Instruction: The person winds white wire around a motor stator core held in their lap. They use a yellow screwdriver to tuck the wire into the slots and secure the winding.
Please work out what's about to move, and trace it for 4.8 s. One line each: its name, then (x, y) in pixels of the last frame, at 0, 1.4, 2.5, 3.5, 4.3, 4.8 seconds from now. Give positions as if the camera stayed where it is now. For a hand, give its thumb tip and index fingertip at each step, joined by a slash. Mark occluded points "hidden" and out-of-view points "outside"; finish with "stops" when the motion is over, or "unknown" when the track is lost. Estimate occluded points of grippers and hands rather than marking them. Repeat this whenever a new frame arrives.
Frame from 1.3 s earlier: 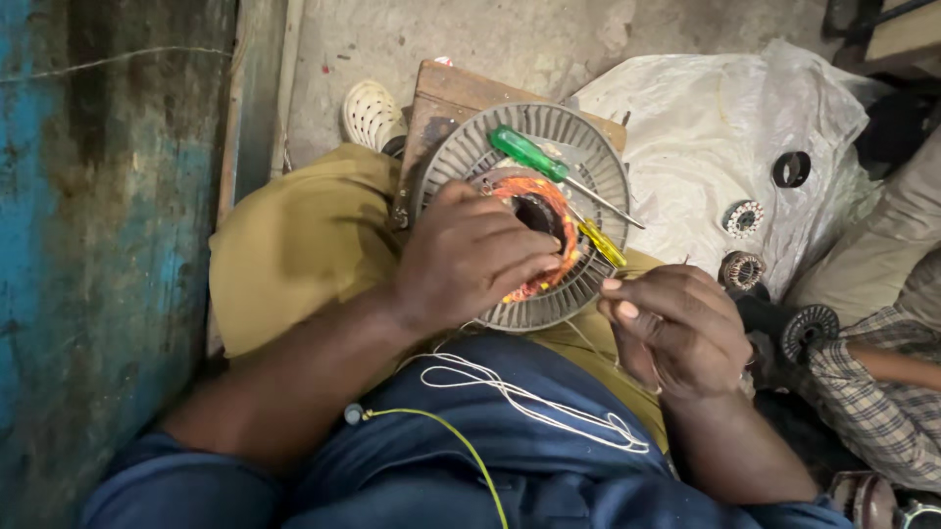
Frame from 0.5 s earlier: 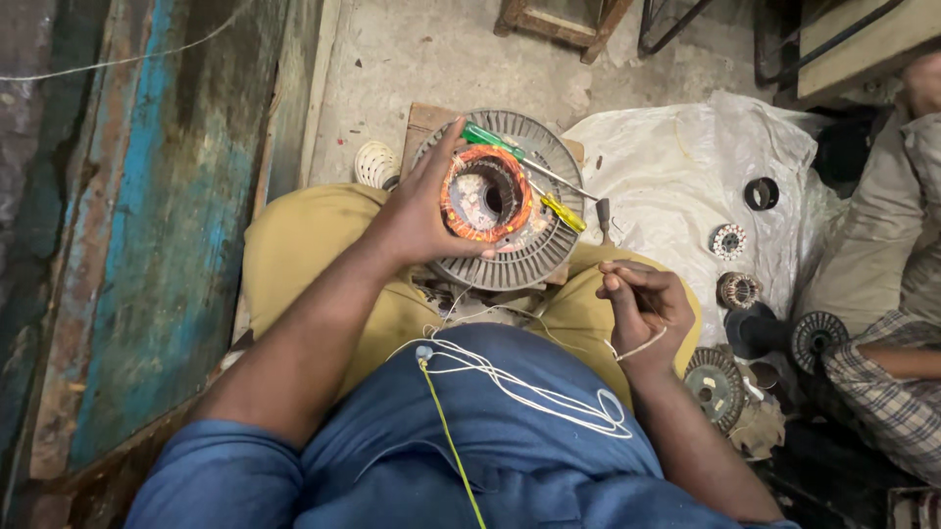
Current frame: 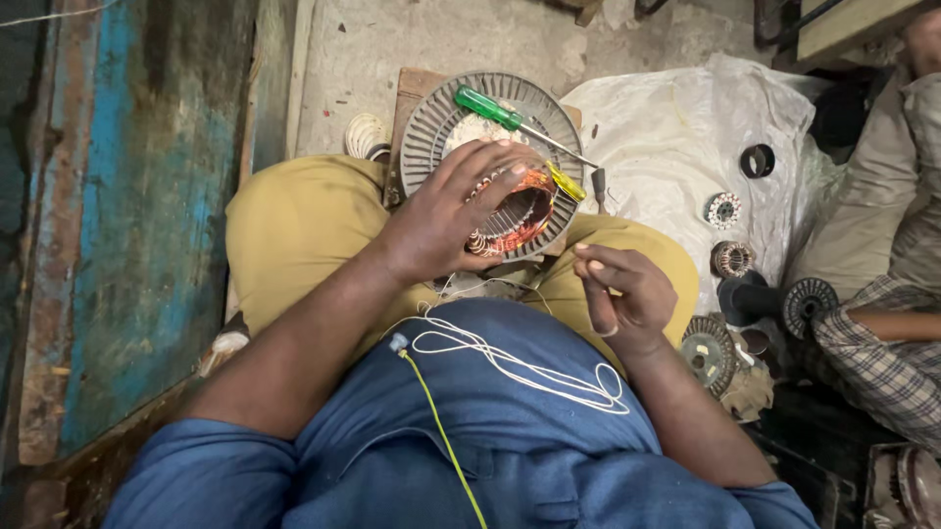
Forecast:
copper-wound motor stator: (507, 206) (510, 203) (516, 215) (513, 214) (498, 213) (476, 205)
white binding wire: (566, 320) (539, 273) (567, 287) (630, 275) (549, 215) (513, 205)
left hand: (492, 267)/(521, 170) (498, 261)/(527, 204) (491, 263)/(533, 250) (499, 272)/(518, 213) (496, 271)/(489, 193) (470, 240)/(477, 184)
right hand: (584, 260)/(599, 268) (543, 261)/(558, 270) (562, 265)/(577, 265) (632, 212)/(645, 212) (509, 182)/(518, 174) (512, 210)/(516, 190)

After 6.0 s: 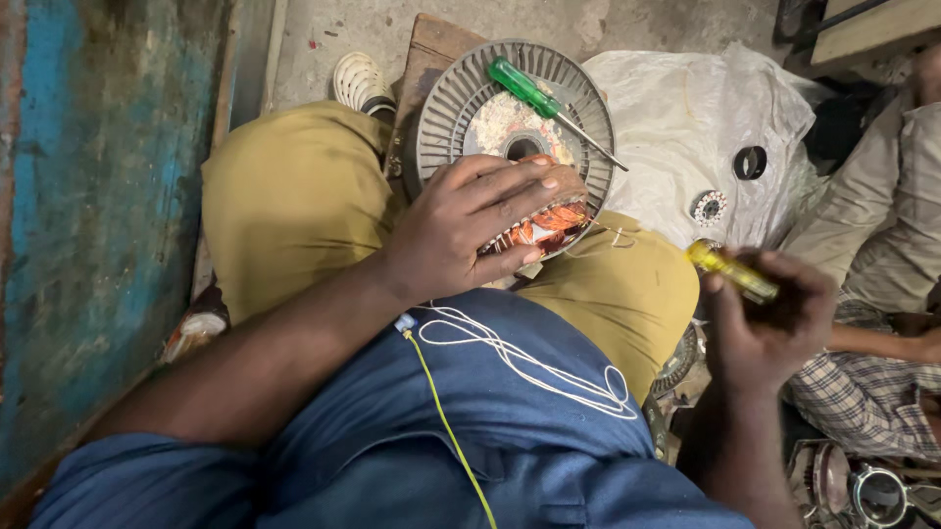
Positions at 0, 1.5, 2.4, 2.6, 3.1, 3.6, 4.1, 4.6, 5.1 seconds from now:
yellow screwdriver: (720, 267) (569, 261) (562, 244) (557, 237) (566, 231) (569, 228) (559, 252) (561, 229) (562, 255)
left hand: (532, 257)/(552, 186) (532, 251)/(550, 177) (530, 246)/(548, 174) (534, 249)/(552, 176) (537, 248)/(554, 175) (537, 247)/(553, 175) stops
right hand: (717, 270)/(762, 267) (567, 272)/(577, 253) (539, 256)/(562, 230) (544, 251)/(562, 225) (558, 245)/(571, 215) (558, 243)/(580, 213) (559, 255)/(575, 247) (555, 238)/(565, 215) (558, 255)/(577, 257)

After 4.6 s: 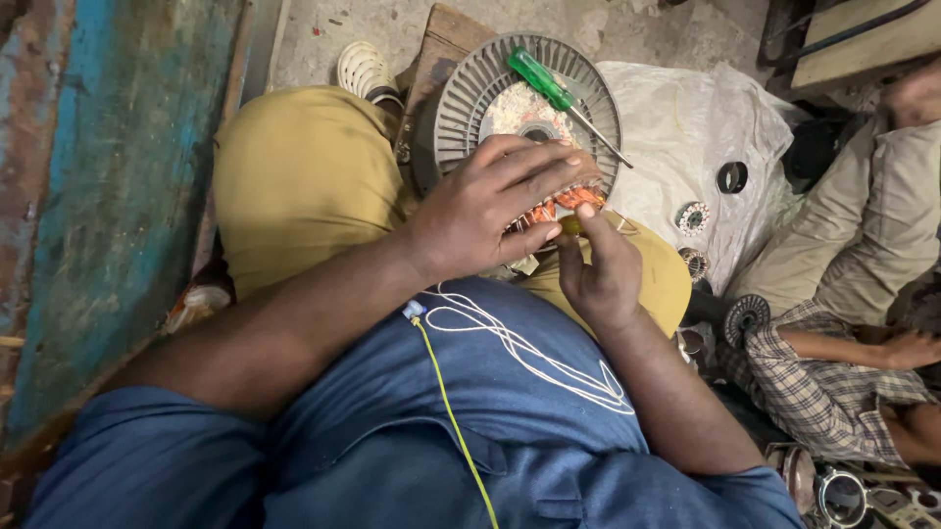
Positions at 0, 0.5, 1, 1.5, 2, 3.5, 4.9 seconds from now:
yellow screwdriver: (570, 225) (571, 250) (575, 251) (617, 249) (607, 247) (617, 276) (576, 252)
left hand: (553, 232)/(579, 162) (560, 234)/(586, 165) (560, 238)/(584, 171) (556, 239)/(582, 168) (553, 239)/(582, 169) (565, 243)/(598, 161) (557, 242)/(595, 164)
right hand: (563, 233)/(580, 208) (565, 250)/(589, 249) (569, 252)/(600, 245) (609, 251)/(654, 247) (592, 252)/(640, 240) (611, 283)/(649, 293) (574, 271)/(563, 257)

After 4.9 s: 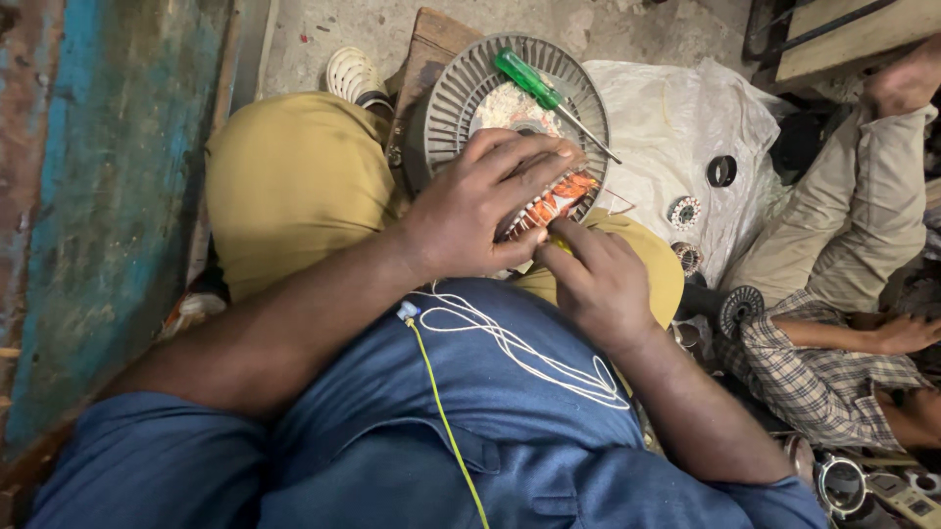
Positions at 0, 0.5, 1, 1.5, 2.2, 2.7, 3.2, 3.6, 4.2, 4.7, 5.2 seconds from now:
yellow screwdriver: (559, 244) (553, 245) (547, 247) (552, 268) (570, 275) (568, 277) (685, 258) (697, 178) (540, 138) hidden hidden
white binding wire: (619, 206) (619, 206) (619, 206) (619, 206) (619, 206) (619, 206) (619, 206) (619, 206) (619, 206) (604, 195) (612, 186)
left hand: (539, 234)/(570, 155) (537, 228)/(573, 148) (533, 242)/(573, 146) (534, 249)/(572, 151) (533, 248)/(572, 150) (536, 251)/(575, 154) (533, 255)/(574, 152) (533, 253)/(577, 155) (521, 258)/(575, 160) stops
right hand: (558, 263)/(546, 249) (556, 260)/(542, 240) (560, 236)/(559, 225) (553, 254)/(559, 246) (559, 259)/(572, 256) (565, 265)/(572, 260) (654, 244)/(702, 240) (687, 185)/(723, 173) (587, 167)/(569, 122) (587, 222)/(597, 190) (611, 200)/(618, 193)

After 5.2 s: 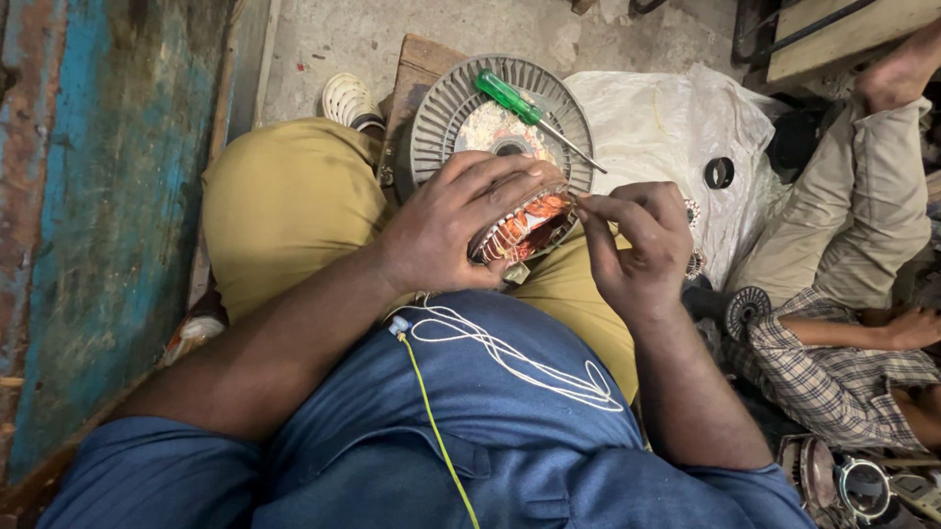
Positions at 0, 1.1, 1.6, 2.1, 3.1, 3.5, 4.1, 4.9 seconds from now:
copper-wound motor stator: (520, 215) (508, 237) (464, 226) stops
white binding wire: (575, 200) (629, 302) (612, 298) (605, 297) (530, 157) (498, 166) (507, 169) hidden
left hand: (504, 268)/(541, 172) (468, 280)/(494, 210) (432, 261)/(428, 187) (427, 252)/(422, 185) (435, 236)/(447, 158) stops
right hand: (585, 210)/(590, 204) (615, 309)/(627, 307) (620, 292)/(623, 287) (604, 276)/(608, 271) (535, 149)/(520, 146) (497, 186)/(502, 186) (487, 205)/(486, 205) (495, 228)/(499, 217)

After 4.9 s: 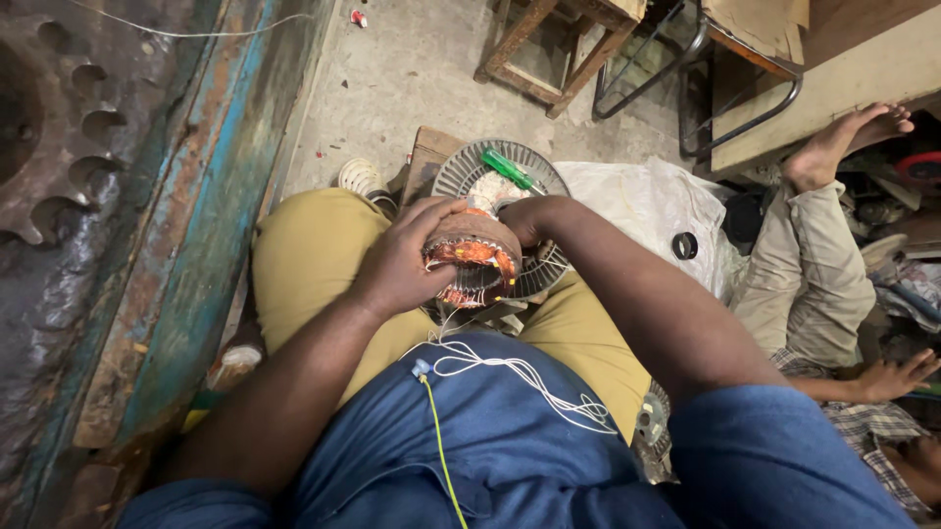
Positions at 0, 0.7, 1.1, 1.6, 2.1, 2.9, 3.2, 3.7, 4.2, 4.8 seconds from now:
copper-wound motor stator: (470, 257) (469, 257) (469, 260) (470, 262) (472, 262) (472, 264) (484, 271) (516, 285) (523, 285) (523, 284)
white binding wire: hidden hidden (506, 219) (530, 239) (530, 239) (539, 246) (550, 257) (548, 252) (633, 262) (598, 318)
left hand: (451, 266)/(462, 200) (451, 265)/(460, 201) (449, 268)/(461, 207) (450, 270)/(462, 208) (449, 270)/(464, 208) (448, 271)/(463, 209) (474, 289)/(478, 219) (503, 318)/(528, 243) (522, 315)/(539, 244) (530, 316)/(532, 248)
right hand: (493, 269)/(495, 261) (478, 282)/(488, 271) (507, 255)/(503, 225) (613, 254)/(606, 193) (592, 227)/(585, 193) (583, 220)/(584, 201) (576, 271)/(578, 247) (535, 245)/(532, 224) (614, 257)/(618, 252) (585, 340)/(597, 338)

